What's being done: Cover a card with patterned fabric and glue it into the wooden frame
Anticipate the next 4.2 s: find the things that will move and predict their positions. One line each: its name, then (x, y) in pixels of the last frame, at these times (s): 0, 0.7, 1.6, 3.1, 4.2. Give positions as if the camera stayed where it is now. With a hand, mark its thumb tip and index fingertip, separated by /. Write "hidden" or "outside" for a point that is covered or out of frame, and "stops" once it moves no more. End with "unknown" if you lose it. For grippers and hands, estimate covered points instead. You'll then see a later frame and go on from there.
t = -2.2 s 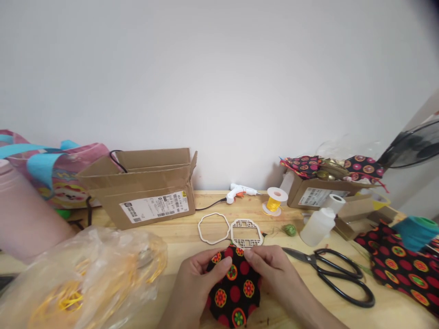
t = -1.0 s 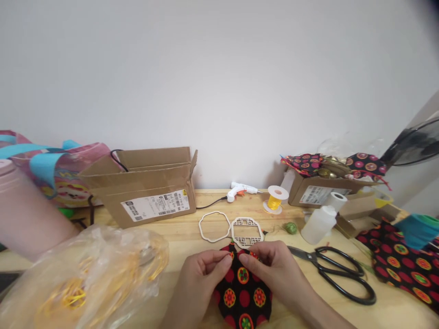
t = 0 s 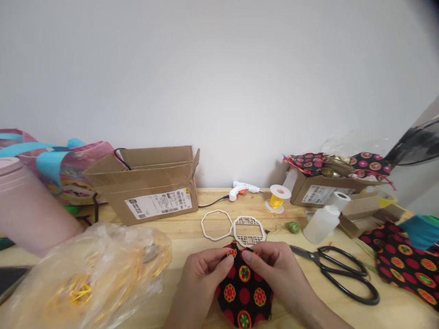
round card covered in black patterned fabric: (244, 290) (247, 294) (248, 298) (234, 290) (235, 286)
left hand: (239, 258)/(244, 248) (241, 260)/(246, 253) (239, 258)/(245, 264) (230, 250)/(234, 250) (229, 247)/(233, 248)
right hand: (241, 252)/(242, 268) (242, 253)/(252, 272) (240, 258)/(251, 276) (242, 249)/(259, 273) (241, 250)/(259, 273)

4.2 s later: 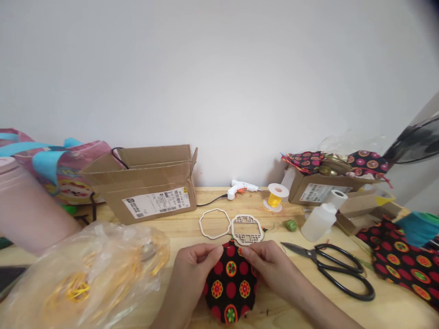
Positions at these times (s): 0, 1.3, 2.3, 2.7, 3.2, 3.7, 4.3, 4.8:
round card covered in black patterned fabric: (231, 283) (234, 286) (235, 299) (236, 304) (238, 300) (239, 297) (238, 295) (239, 278)
left hand: (226, 245)/(231, 246) (235, 252)/(234, 247) (240, 265)/(237, 265) (240, 261)/(237, 271) (239, 259)/(239, 261) (235, 251)/(241, 265) (231, 245)/(237, 252) (227, 241)/(231, 251)
right hand: (238, 248)/(256, 271) (237, 261)/(237, 271) (238, 273)/(238, 283) (237, 277)/(240, 293) (238, 267)/(239, 270) (239, 257)/(243, 273) (238, 252)/(244, 272) (241, 242)/(245, 262)

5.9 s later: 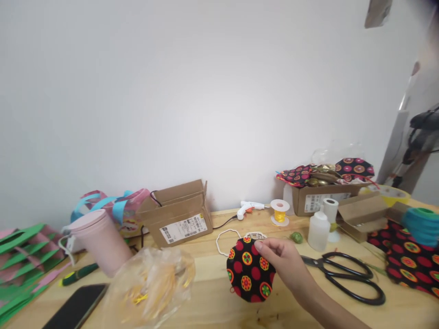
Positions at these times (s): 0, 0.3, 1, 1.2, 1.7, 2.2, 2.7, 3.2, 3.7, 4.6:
round card covered in black patterned fabric: (250, 270) (259, 309) (294, 326) (288, 318) (280, 308) (275, 304) (270, 306) (264, 314) (265, 314) (287, 311)
right hand: (254, 242)/(258, 260) (262, 264)/(270, 289) (297, 285)/(302, 310) (290, 280)/(293, 302) (282, 272)/(283, 290) (277, 270)/(280, 289) (274, 273)/(277, 294) (269, 285)/(270, 303) (270, 282)/(270, 300) (295, 288)/(293, 302)

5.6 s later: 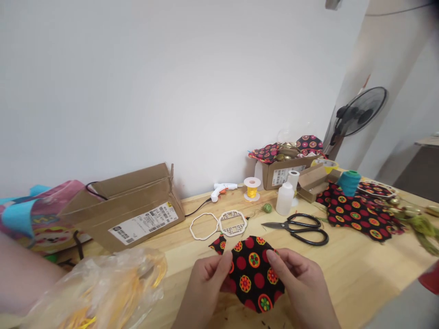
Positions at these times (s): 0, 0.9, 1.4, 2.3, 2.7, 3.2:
round card covered in black patterned fabric: (255, 273) (251, 289) (246, 297) (245, 274) (241, 263) (222, 250)
left hand: (237, 254)/(245, 276) (233, 252)/(238, 269) (241, 259)/(246, 263) (233, 245)/(244, 246) (244, 258)/(237, 246) (222, 239)/(219, 231)
right hand: (266, 253)/(262, 262) (257, 268)/(255, 282) (253, 272)/(257, 294) (269, 283)/(259, 281) (318, 229)/(299, 221) unknown

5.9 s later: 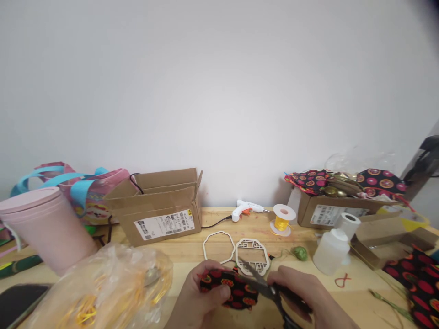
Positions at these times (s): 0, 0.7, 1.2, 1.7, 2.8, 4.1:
round card covered in black patterned fabric: (229, 289) (257, 312) (257, 307) (257, 303) outside outside
large black scissors: hidden (306, 310) (321, 300) (305, 298) (289, 319) (289, 325)
left hand: (231, 286)/(225, 275) outside unknown

